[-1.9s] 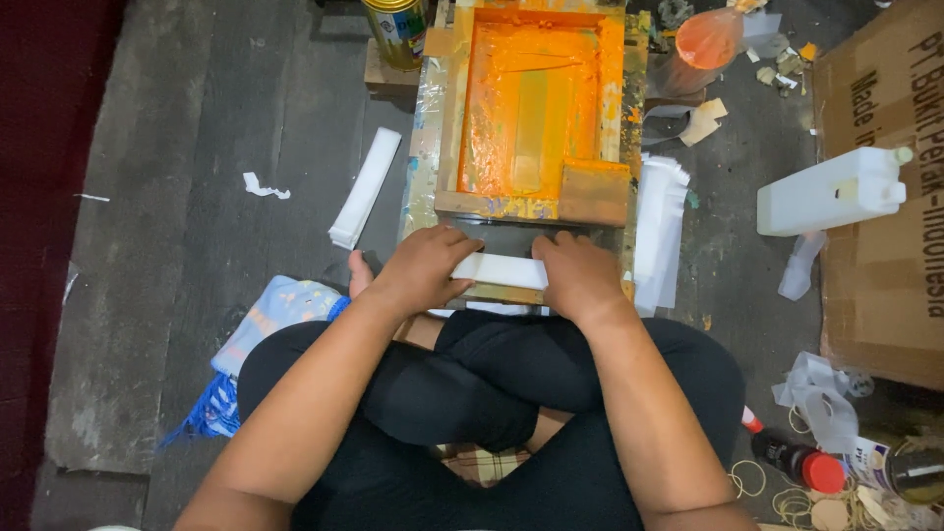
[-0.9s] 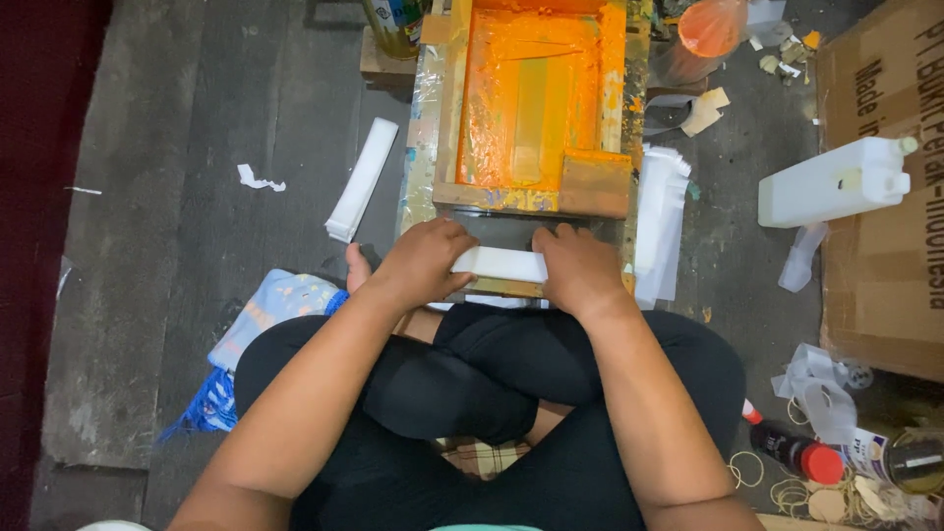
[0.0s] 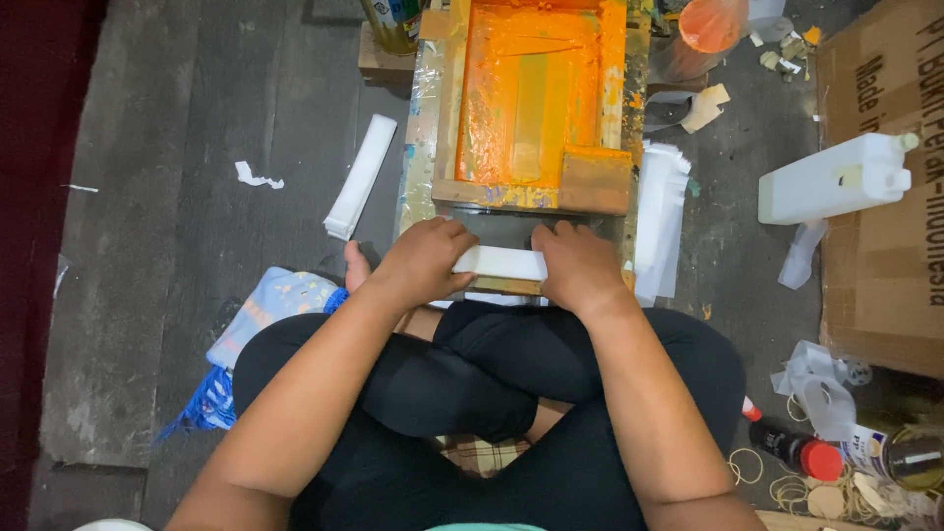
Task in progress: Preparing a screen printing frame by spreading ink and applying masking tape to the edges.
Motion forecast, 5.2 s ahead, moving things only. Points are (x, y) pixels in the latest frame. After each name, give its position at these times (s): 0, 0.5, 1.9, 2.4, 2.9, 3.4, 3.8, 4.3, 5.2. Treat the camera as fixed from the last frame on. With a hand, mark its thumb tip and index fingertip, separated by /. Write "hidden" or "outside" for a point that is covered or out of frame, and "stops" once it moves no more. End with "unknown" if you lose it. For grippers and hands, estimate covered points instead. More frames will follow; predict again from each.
left hand: (473, 277)/(474, 245) (471, 278)/(471, 243) (434, 275)/(453, 242) (436, 274)/(454, 241) (435, 274)/(455, 240) (439, 273)/(457, 242) (441, 276)/(459, 243) (444, 275)/(461, 243) (454, 272)/(461, 242)

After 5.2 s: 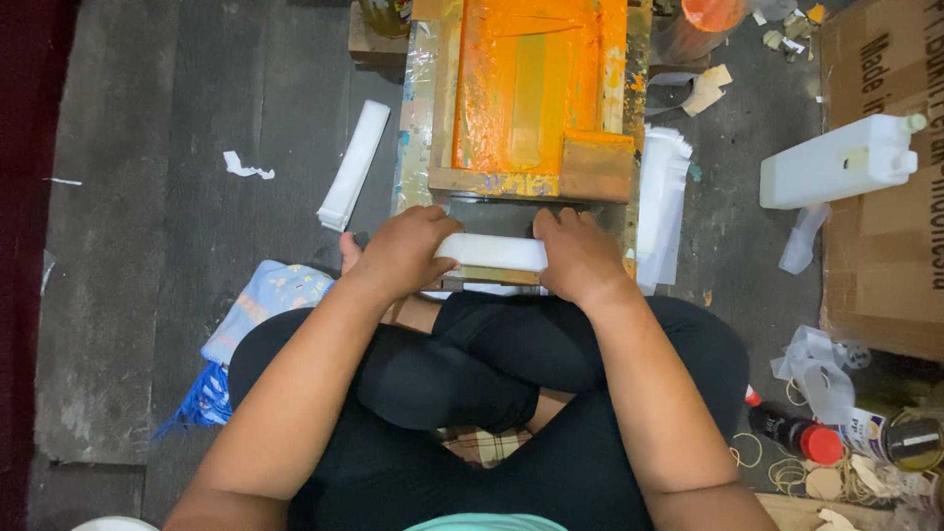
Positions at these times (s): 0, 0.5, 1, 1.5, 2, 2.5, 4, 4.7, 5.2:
translucent white plastic strip: (501, 251) (501, 251) (501, 251) (501, 251) (502, 250) (501, 249) (503, 242) (507, 211) (521, 170)
left hand: (453, 263)/(459, 232) (449, 264)/(457, 232) (451, 264)/(458, 231) (450, 264)/(457, 231) (452, 260)/(458, 227) (453, 260)/(460, 228) (457, 255)/(464, 222) (452, 235)/(453, 191) (437, 180)/(431, 163)
right hand: (547, 277)/(544, 242) (548, 276)/(549, 242) (548, 275)/(548, 243) (546, 278)/(548, 244) (547, 276)/(551, 244) (547, 275)/(549, 246) (553, 263)/(552, 231) (561, 230)/(560, 190) (574, 191)/(595, 149)

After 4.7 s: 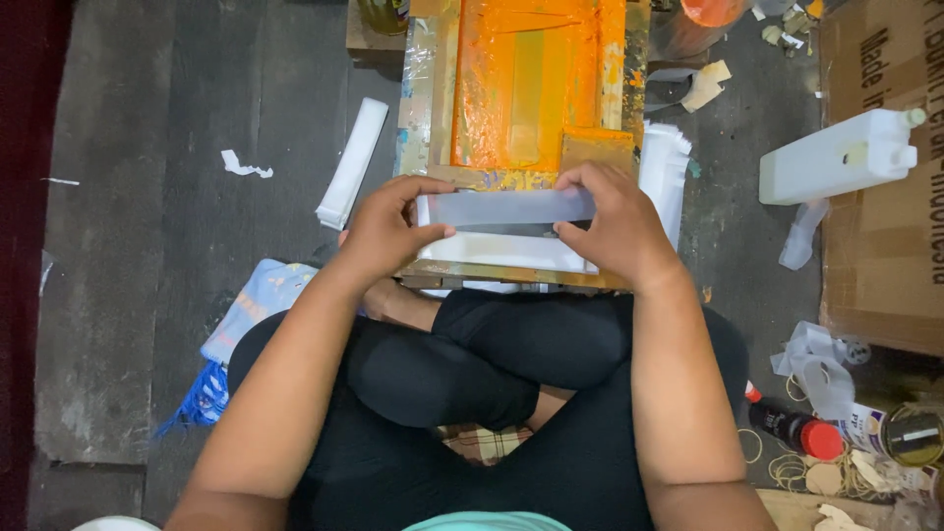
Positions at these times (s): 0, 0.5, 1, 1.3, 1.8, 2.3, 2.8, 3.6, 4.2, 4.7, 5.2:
translucent white plastic strip: (506, 208) (519, 167) (520, 163) (512, 163) (520, 159) (538, 175) (548, 188) (554, 200) (551, 193) (536, 181) (512, 168)
left hand: (450, 233)/(452, 188) (435, 177)/(429, 160) (426, 175)/(421, 165) (423, 173)/(418, 163) (425, 175)/(421, 164) (443, 183)/(438, 172) (463, 191)/(455, 179) (476, 200)/(467, 191) (461, 193)/(457, 183) (443, 182)/(438, 174) (424, 172)/(418, 160)
right hand: (560, 227)/(558, 187) (573, 187)/(594, 145) (596, 158)/(626, 133) (594, 158)/(621, 130) (581, 163)/(596, 139) (543, 182)/(547, 156) (480, 193)/(480, 189) (492, 195)/(490, 204) (502, 185)/(499, 170) (523, 185)/(522, 168) (538, 168)/(539, 144)

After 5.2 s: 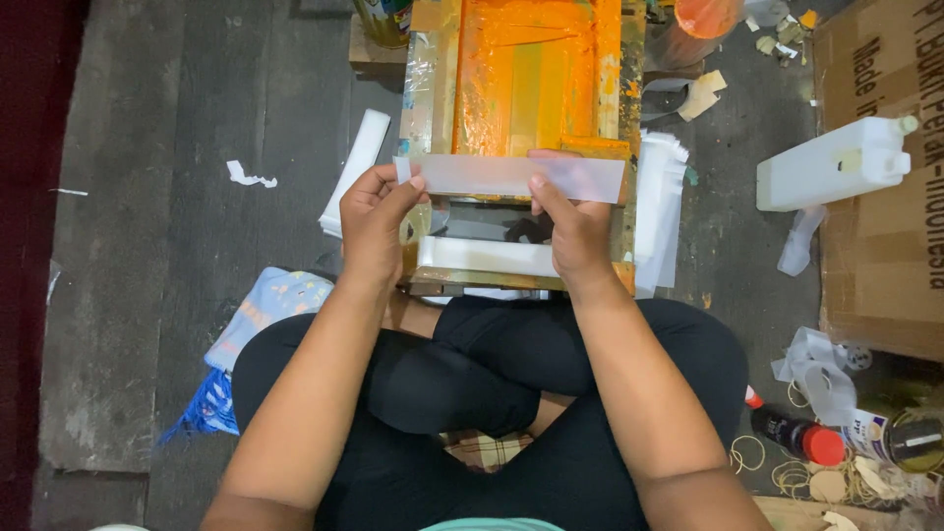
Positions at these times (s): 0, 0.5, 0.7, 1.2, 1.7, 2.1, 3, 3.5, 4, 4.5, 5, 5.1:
translucent white plastic strip: (510, 177) (478, 166) (474, 165) (468, 162) (469, 162) (455, 165) (408, 208) (410, 205) (420, 197) (443, 183) (462, 173) (465, 172)
left hand: (424, 181)/(419, 170) (393, 171)/(390, 160) (390, 169)/(385, 158) (384, 166)/(379, 156) (383, 166)/(379, 155) (409, 175)/(419, 162) (482, 211)/(482, 180) (481, 206)/(483, 185) (470, 194)/(470, 182) (448, 181)/(453, 176) (424, 173)/(431, 169) (422, 171)/(428, 167)
right hand: (536, 177)/(536, 154) (551, 167)/(550, 144) (556, 166)/(556, 143) (568, 164)/(563, 143) (570, 165)/(566, 144) (558, 171)/(556, 155) (502, 206)/(501, 192) (499, 206)/(498, 194) (515, 196)/(513, 185) (539, 181)/(540, 168) (557, 172)/(558, 159) (562, 171)/(563, 157)

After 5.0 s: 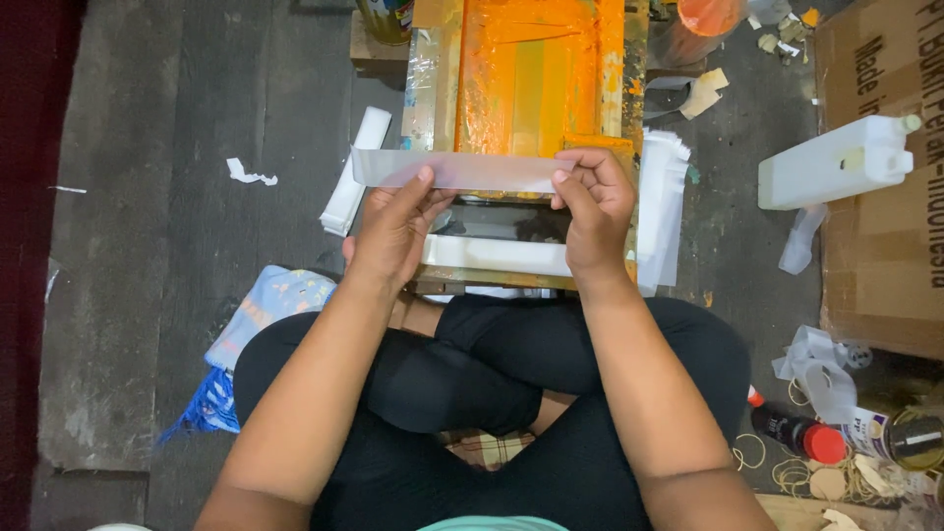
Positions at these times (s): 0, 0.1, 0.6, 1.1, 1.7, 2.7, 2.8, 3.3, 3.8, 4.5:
translucent white plastic strip: (465, 171) (469, 170) (486, 160) (497, 156) (502, 154) (504, 146) (504, 148) (505, 151) (505, 156) (512, 156)
left hand: (427, 170)/(434, 166) (425, 169)/(431, 165) (401, 159)/(410, 160) (390, 157)/(393, 148) (397, 161)/(390, 147) (403, 162)/(394, 155) (403, 162)/(394, 159) (404, 161)/(394, 158) (392, 172)/(392, 161) (417, 171)/(406, 155)
right hand: (561, 170)/(561, 156) (566, 168)/(567, 154) (585, 164)/(586, 145) (595, 160)/(596, 144) (598, 159)/(598, 144) (598, 159)/(600, 149) (599, 161)/(600, 151) (601, 164)/(600, 156) (608, 185)/(602, 155) (605, 182)/(625, 137)

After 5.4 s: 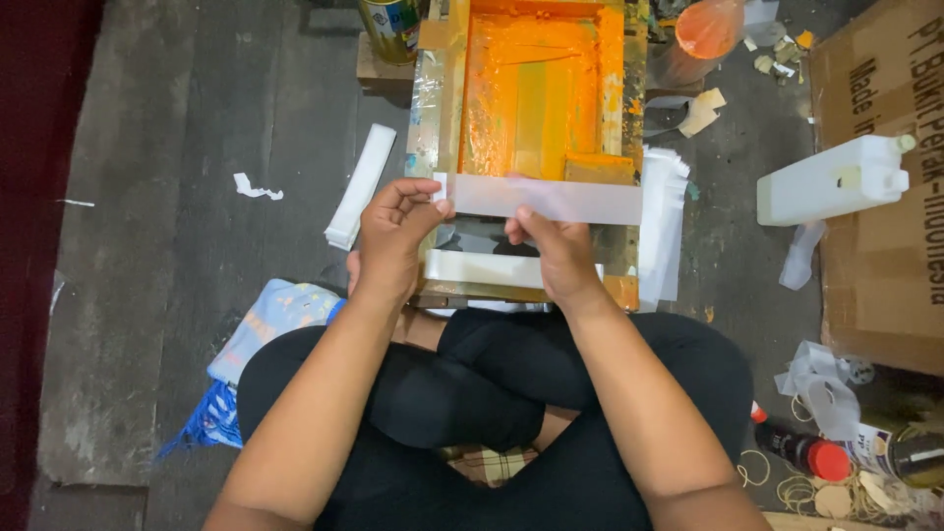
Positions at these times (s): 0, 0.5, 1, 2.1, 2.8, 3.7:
translucent white plastic strip: (537, 199) (542, 212) (553, 228) (542, 215) (499, 203) (448, 186)
left hand: (449, 205)/(435, 188) (472, 220)/(457, 204) (495, 237)/(479, 219) (457, 215)/(443, 199) (409, 197)/(396, 184) (362, 187)/(345, 174)
right hand: (519, 207)/(509, 189) (495, 217)/(489, 234) (493, 219)/(483, 202) (510, 207)/(505, 186) (521, 200)/(517, 180) (535, 196)/(529, 173)

